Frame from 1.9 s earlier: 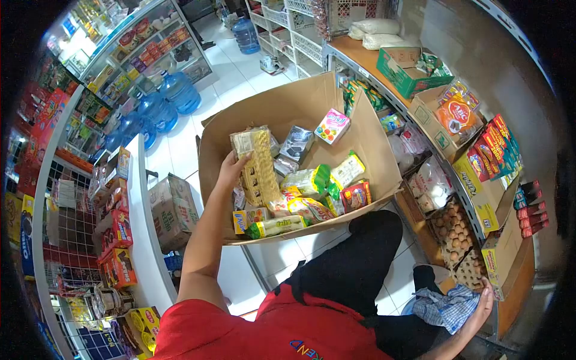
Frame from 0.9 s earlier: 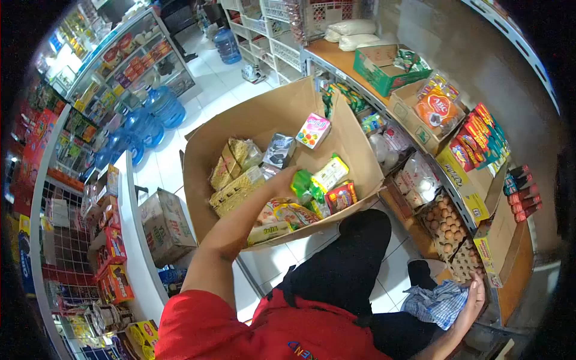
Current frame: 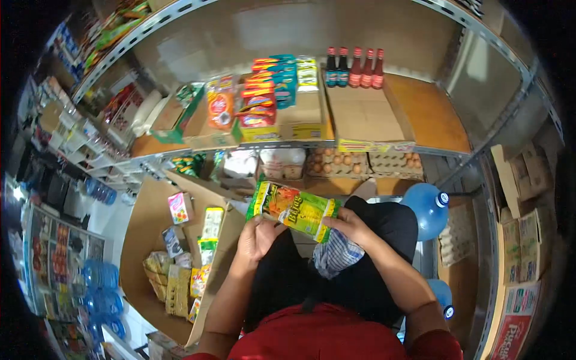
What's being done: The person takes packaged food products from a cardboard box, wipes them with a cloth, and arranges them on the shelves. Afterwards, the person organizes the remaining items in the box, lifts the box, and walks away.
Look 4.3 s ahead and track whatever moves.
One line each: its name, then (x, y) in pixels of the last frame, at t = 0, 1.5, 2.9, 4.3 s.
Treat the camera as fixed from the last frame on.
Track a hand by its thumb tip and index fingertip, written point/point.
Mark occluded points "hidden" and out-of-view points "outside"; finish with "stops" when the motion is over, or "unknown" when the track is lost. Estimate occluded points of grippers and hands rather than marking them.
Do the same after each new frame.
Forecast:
green and yellow vermicelli pack: (293, 209) (312, 219) (357, 107) (383, 103)
blue checkered cloth: (337, 253) (347, 198) (346, 222) (339, 223)
left hand: (261, 217)/(273, 200) (283, 220)/(283, 202) (347, 116)/(328, 101) (381, 92)/(376, 82)
right hand: (325, 221)/(317, 216) (337, 198)/(342, 185) (355, 188)/(339, 191) (339, 191)/(325, 197)

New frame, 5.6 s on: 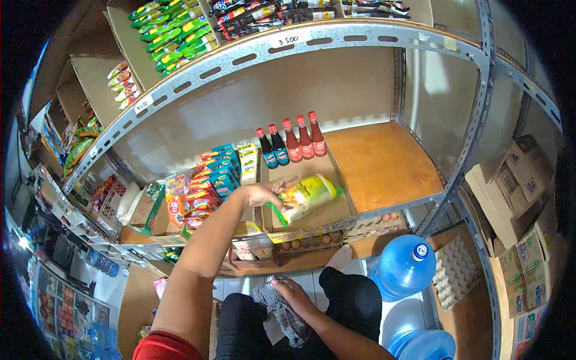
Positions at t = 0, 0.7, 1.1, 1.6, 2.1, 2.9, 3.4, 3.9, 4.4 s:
green and yellow vermicelli pack: (305, 198) (307, 205) (310, 172) (317, 175) (322, 173) stops
blue checkered cloth: (284, 310) (282, 312) (284, 311) (283, 309) (281, 309) (288, 316) (295, 319) stops
left hand: (285, 208)/(297, 178) (317, 222)/(329, 187) (307, 180)/(326, 172) (303, 172)/(299, 156) (328, 175)/(317, 159) (259, 310)/(265, 304) (245, 308)/(251, 300) (156, 302)/(158, 300) (201, 310)/(184, 301)
right hand: (275, 282)/(271, 281) (273, 283)/(271, 282) (273, 285)/(271, 285) (273, 286)/(270, 287) (272, 282)/(269, 284) (268, 302)/(276, 292) (280, 311)/(284, 299) (282, 313)/(284, 303) (278, 315)/(282, 303)

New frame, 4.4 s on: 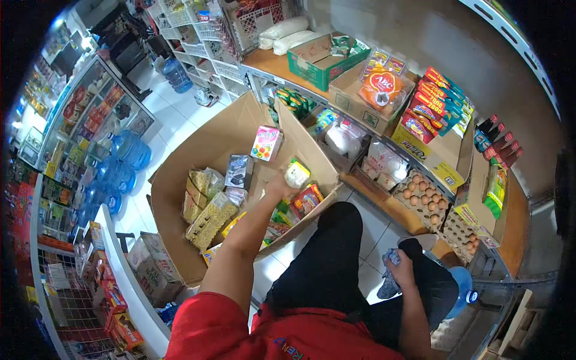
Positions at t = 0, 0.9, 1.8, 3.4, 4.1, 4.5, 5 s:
green and yellow vermicelli pack: (294, 176) (383, 259) (406, 280) (405, 265) (409, 225) (410, 217) (425, 237)
blue checkered cloth: (391, 274) (392, 276) (418, 287) (395, 265) (412, 245) (414, 254) (413, 275)
left hand: (298, 192)/(282, 169) (374, 277)/(374, 244) (408, 271)/(412, 264) (394, 256)/(403, 252) (391, 198)/(405, 202) (372, 184)/(389, 186) (418, 240)/(429, 203)
right hand: (387, 260)/(395, 251) (416, 253)/(404, 239) (418, 274)/(418, 263) (396, 274)/(402, 260) (405, 253)/(410, 241) (427, 241)/(433, 227) (433, 243)/(417, 239)

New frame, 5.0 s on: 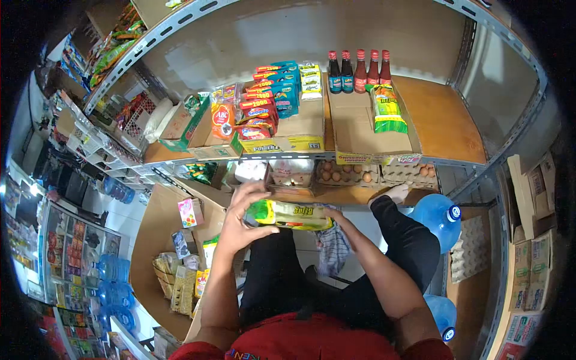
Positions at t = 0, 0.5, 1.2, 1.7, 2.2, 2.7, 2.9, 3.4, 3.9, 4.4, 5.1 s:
green and yellow vermicelli pack: (290, 214) (293, 218) (291, 217) (286, 198) (312, 125) (349, 108) (352, 111) (357, 107) stops
blue checkered cloth: (332, 247) (343, 238) (335, 225) (327, 241) (350, 227) (345, 230) (342, 230) (341, 232) (351, 231) (358, 240) (360, 253)
left hand: (272, 223)/(259, 189) (269, 213)/(271, 207) (270, 211)/(272, 206) (266, 203)/(266, 187) (309, 121)/(303, 105) (350, 100)/(345, 88) (352, 102)/(345, 90) (365, 133)/(353, 97) (369, 131)/(354, 88) (227, 227)/(215, 202) (222, 249)/(201, 234)
right hand: (327, 209)/(316, 215) (333, 204)/(334, 203) (326, 210)/(328, 195) (318, 225)/(315, 206) (331, 218)/(329, 202) (329, 227)/(332, 206) (326, 231)/(328, 209) (326, 234)/(327, 214) (333, 230)/(336, 208) (345, 242)/(347, 224) (347, 257)/(355, 236)

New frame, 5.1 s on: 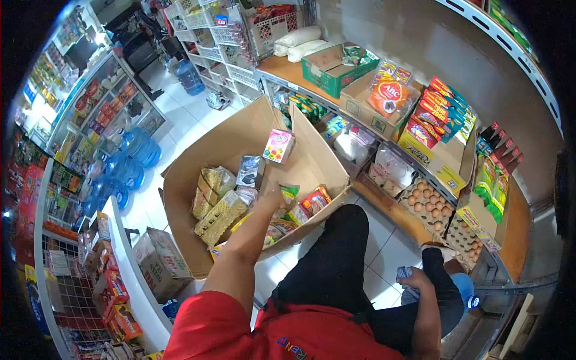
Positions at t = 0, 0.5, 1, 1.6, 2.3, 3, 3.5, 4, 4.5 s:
green and yellow vermicelli pack: (284, 200) (264, 178) (395, 240) (435, 275) (453, 262) (445, 241) (448, 241) (454, 244) (454, 224)
blue checkered cloth: (407, 285) (408, 284) (412, 262) (436, 265) (458, 250) (432, 263) (429, 273) (433, 272) (441, 262)
left hand: (291, 203)/(277, 175) (267, 174)/(241, 153) (374, 208)/(397, 217) (425, 250)/(425, 247) (426, 228)/(430, 228) (394, 199)/(409, 202) (387, 203)/(403, 204) (406, 207)/(417, 207) (417, 204)/(424, 202)
right hand: (398, 282)/(409, 269) (399, 279)/(409, 266) (416, 256)/(413, 248) (437, 252)/(435, 244) (450, 255)/(462, 245) (453, 243)/(442, 237) (450, 246)/(436, 240) (433, 256)/(436, 237) (447, 250)/(447, 242)

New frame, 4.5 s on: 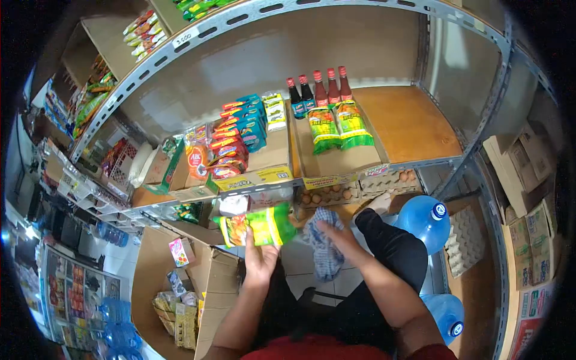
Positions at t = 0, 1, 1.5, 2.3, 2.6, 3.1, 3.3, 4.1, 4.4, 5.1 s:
green and yellow vermicelli pack: (257, 227) (278, 226) (285, 232) (290, 161) (343, 114) (345, 120) stops
blue checkered cloth: (324, 242) (315, 257) (334, 265) (332, 246) (332, 244) (332, 245) (330, 245) (335, 244) (340, 246) (353, 265)
left hand: (248, 228)/(261, 217) (270, 230)/(279, 223) (284, 236)/(291, 232) (294, 179)/(280, 157) (340, 113)/(333, 107) (347, 117)/(332, 102) (359, 122)/(346, 104) (363, 113)/(340, 96) (329, 142)/(317, 119) (144, 288)/(147, 284)
right hand: (316, 230)/(315, 221) (302, 242)/(301, 229) (312, 255)/(314, 232) (327, 220)/(323, 212) (316, 232)/(317, 223) (316, 235)/(315, 227) (315, 236)/(315, 226) (318, 234)/(320, 225) (323, 236)/(327, 226) (335, 261)/(341, 251)

